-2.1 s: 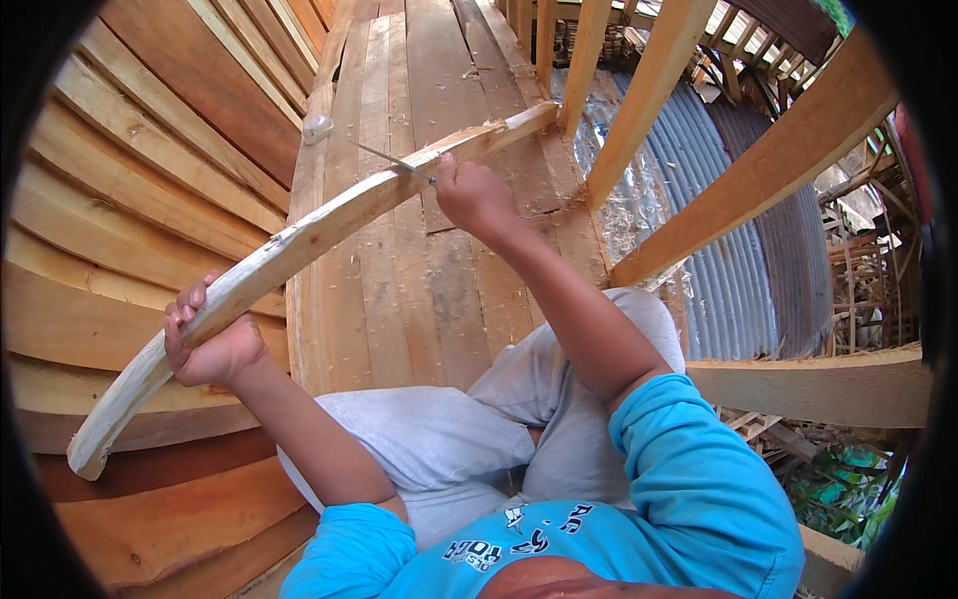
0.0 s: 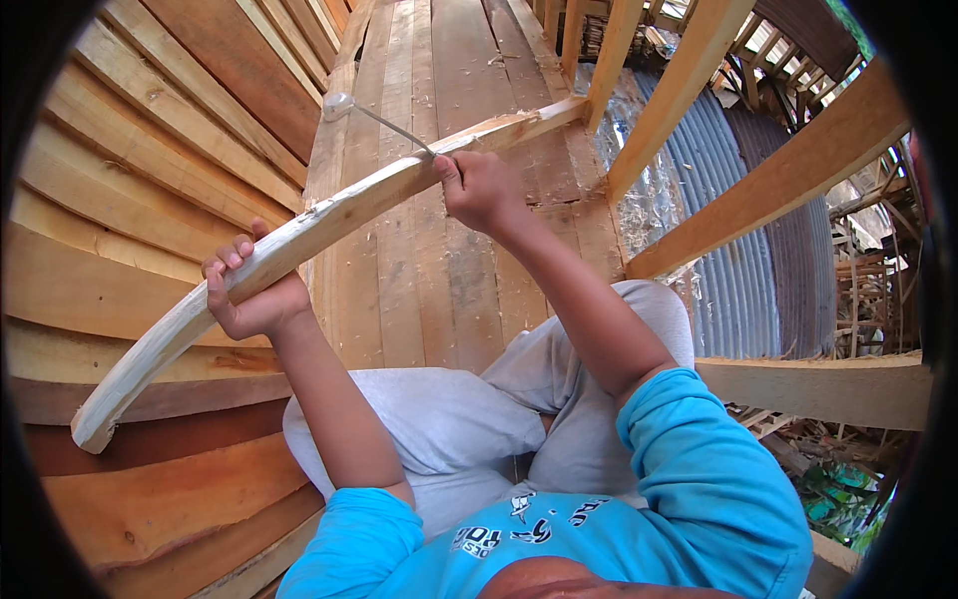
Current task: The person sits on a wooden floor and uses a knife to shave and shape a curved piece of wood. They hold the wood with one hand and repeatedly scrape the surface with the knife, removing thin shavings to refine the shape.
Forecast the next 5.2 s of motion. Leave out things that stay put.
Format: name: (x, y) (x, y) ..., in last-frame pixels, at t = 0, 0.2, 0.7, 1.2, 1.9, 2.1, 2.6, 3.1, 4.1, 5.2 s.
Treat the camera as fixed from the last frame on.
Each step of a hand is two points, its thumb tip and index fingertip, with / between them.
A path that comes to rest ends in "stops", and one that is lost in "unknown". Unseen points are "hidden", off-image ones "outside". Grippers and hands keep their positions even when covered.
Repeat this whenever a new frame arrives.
metal-bladed knife: (410, 138) (464, 125) (461, 123) (448, 131) (464, 125) (471, 122) (476, 127) (417, 163) (439, 152) (486, 123)
left hand: (207, 277)/(221, 275) (211, 277)/(225, 274) (210, 278)/(225, 280) (211, 264)/(224, 266) (215, 269)/(236, 262) (202, 265)/(224, 263) (218, 263)/(235, 254) (233, 261)/(248, 259) stops
right hand: (440, 160)/(452, 183) (484, 146)/(497, 171) (477, 147)/(490, 170) (468, 159)/(478, 181) (477, 133)/(490, 177) (482, 129)/(491, 167) (489, 134)/(480, 173) (466, 157)/(480, 192) (511, 143)/(506, 172) (507, 133)/(506, 165)

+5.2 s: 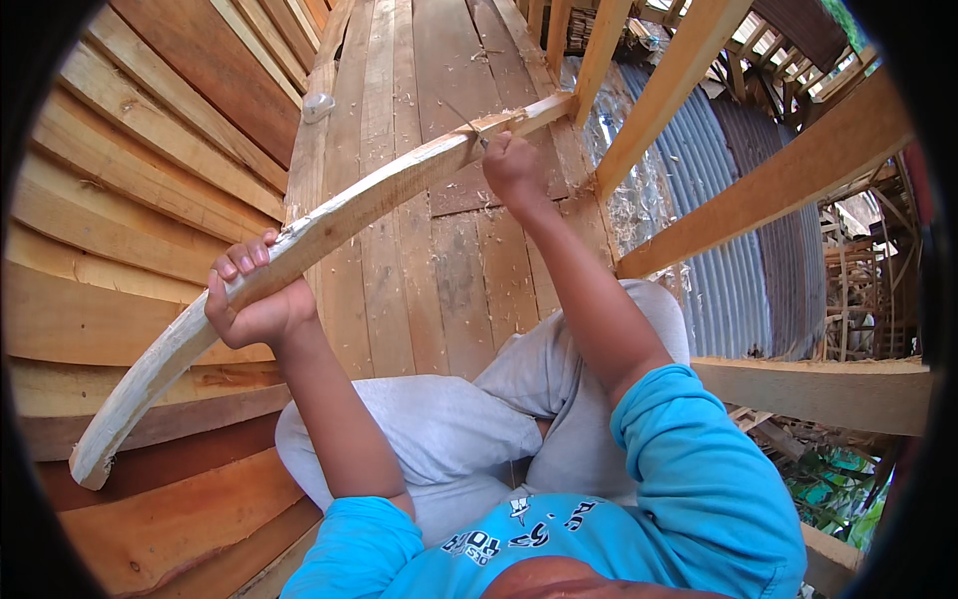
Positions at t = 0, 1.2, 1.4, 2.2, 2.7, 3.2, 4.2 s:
long pale wooden stick: (325, 229) (323, 233) (316, 241) (307, 243) (308, 241) stops
metal-bladed knife: (470, 124) (452, 124) (408, 160) (390, 167) (414, 142) (432, 135) (421, 149)
left hand: (213, 280)/(230, 280) (219, 278)/(235, 276) (218, 287)/(233, 285) (198, 305)/(213, 296) (200, 300)/(216, 294) (201, 292)/(217, 286) (205, 292)/(220, 286)
right hand: (492, 134)/(492, 166) (493, 132)/(490, 161) (451, 156)/(464, 192) (446, 157)/(456, 191) (455, 149)/(462, 181) (477, 139)/(478, 168) (465, 149)/(471, 182)

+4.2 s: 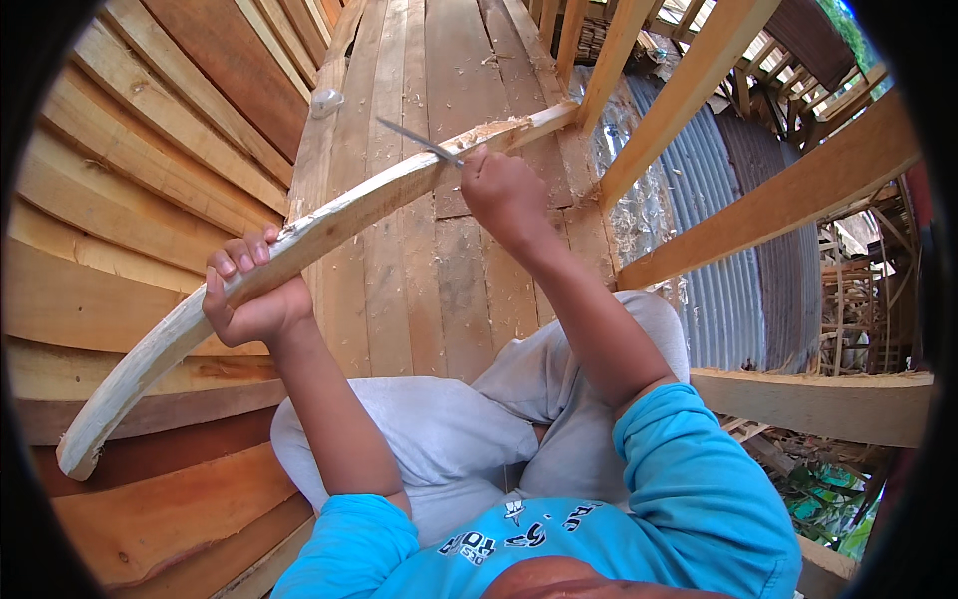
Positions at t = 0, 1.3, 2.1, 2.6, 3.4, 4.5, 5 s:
long pale wooden stick: (323, 229) (310, 238) (311, 237) (288, 272) (308, 173) (335, 207) (321, 229)
metal-bladed knife: (434, 148) (419, 160) (517, 124) (502, 142) (517, 146) (524, 127) (529, 133)
left hand: (211, 279)/(226, 273) (218, 274)/(235, 272) (211, 280)/(228, 274) (173, 353)/(187, 331) (170, 176)/(188, 194) (200, 235)/(217, 239) (176, 283)/(195, 271)
right hand: (478, 151)/(481, 184) (466, 158)/(475, 195) (546, 138)/(545, 158) (527, 148)/(529, 168) (537, 164)/(534, 171) (521, 135)/(518, 170) (506, 139)/(509, 180)

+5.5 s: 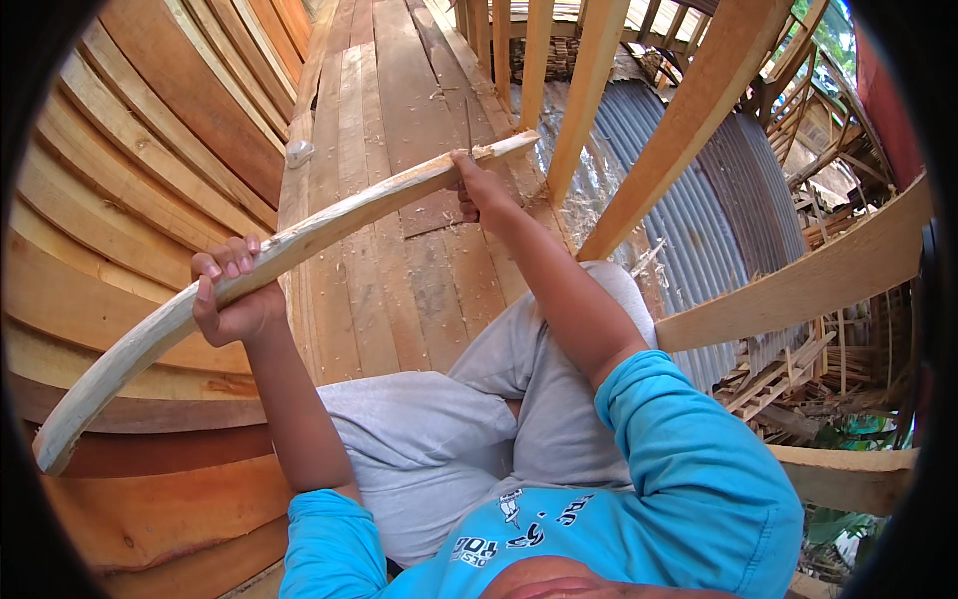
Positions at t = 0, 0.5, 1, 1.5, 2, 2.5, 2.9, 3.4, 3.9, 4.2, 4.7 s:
metal-bladed knife: (470, 150) (462, 147) (463, 148) (466, 144) (430, 145) (412, 156) (380, 175) (381, 168) (379, 170) (443, 151) (422, 151)
left hand: (202, 288)/(214, 278) (220, 276)/(229, 270) (249, 279)/(248, 259) (235, 270)/(223, 264) (236, 268)/(228, 261) (224, 266)/(229, 264) (229, 268)/(233, 272) stops
right hand: (455, 151)/(455, 185) (447, 151)/(445, 186) (448, 154)/(442, 184) (438, 152)/(442, 177) (439, 166)/(438, 185) (433, 171)/(436, 194) (420, 168)/(431, 196) (424, 160)/(432, 188) (412, 169)/(423, 195) (466, 154)/(468, 177) (447, 158)/(452, 183)

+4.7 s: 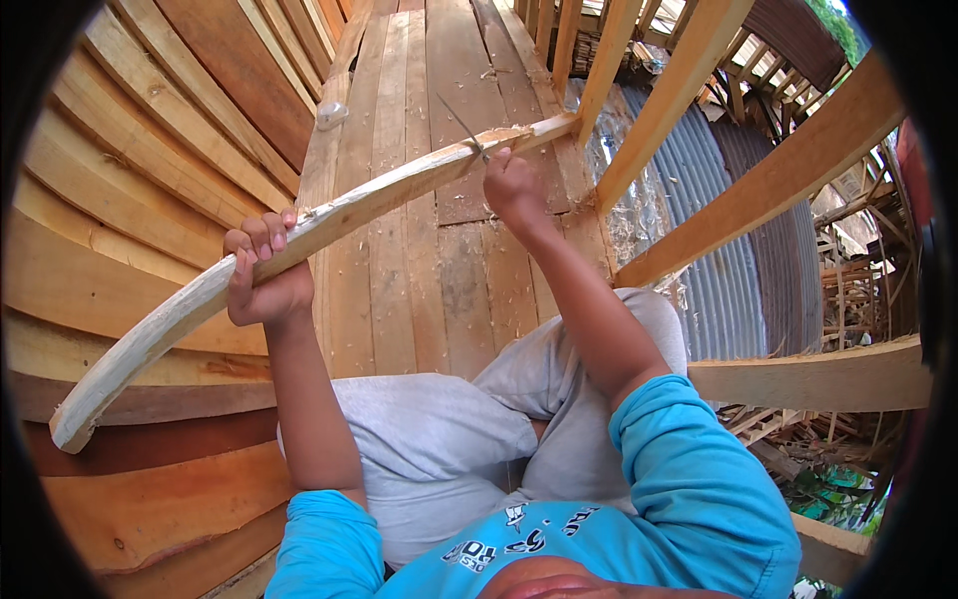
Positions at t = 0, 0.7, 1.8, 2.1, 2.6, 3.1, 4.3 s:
metal-bladed knife: (473, 138) (420, 154) (487, 135) (443, 142) (453, 144) (433, 148) (405, 161)
right hand: (502, 151)/(500, 178) (469, 152)/(472, 185) (517, 146)/(516, 177) (477, 150)/(479, 183) (488, 148)/(490, 180) (470, 154)/(471, 188) (458, 153)/(461, 188)

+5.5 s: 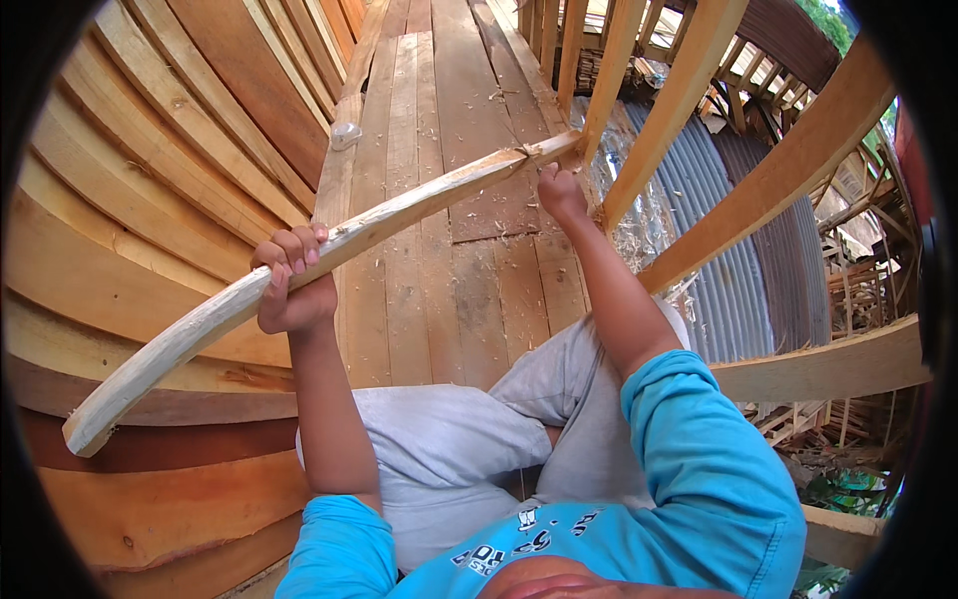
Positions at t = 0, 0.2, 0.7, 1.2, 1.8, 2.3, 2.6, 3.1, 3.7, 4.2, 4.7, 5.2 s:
long pale wooden stick: (344, 241) (332, 245) (314, 262) (341, 241) (334, 245) (338, 247) (339, 235) (335, 236) (344, 248) stops
metal-bladed knife: (528, 154) (521, 158) (498, 162) (515, 162) (464, 164) (494, 162) (422, 172) (455, 155) (435, 175) (513, 151) (523, 151) (457, 166)
left hand: (276, 272)/(278, 273) (273, 276)/(277, 275) (263, 291)/(266, 291) (279, 274)/(284, 271) (274, 273)/(278, 272) (271, 280)/(274, 280) (261, 249)/(269, 259) (259, 247)/(270, 256) (269, 266)/(279, 276) (269, 264)/(276, 271) (272, 258)/(280, 268) (264, 263)/(274, 271)
right hand: (552, 163)/(553, 183) (539, 173)/(538, 193) (514, 178)/(508, 205) (524, 163)/(529, 192) (482, 174)/(492, 207) (509, 172)/(517, 203) (445, 188)/(461, 213) (474, 176)/(483, 200) (457, 195)/(474, 224) (530, 172)/(535, 199) (544, 170)/(545, 187) (481, 180)/(494, 203)

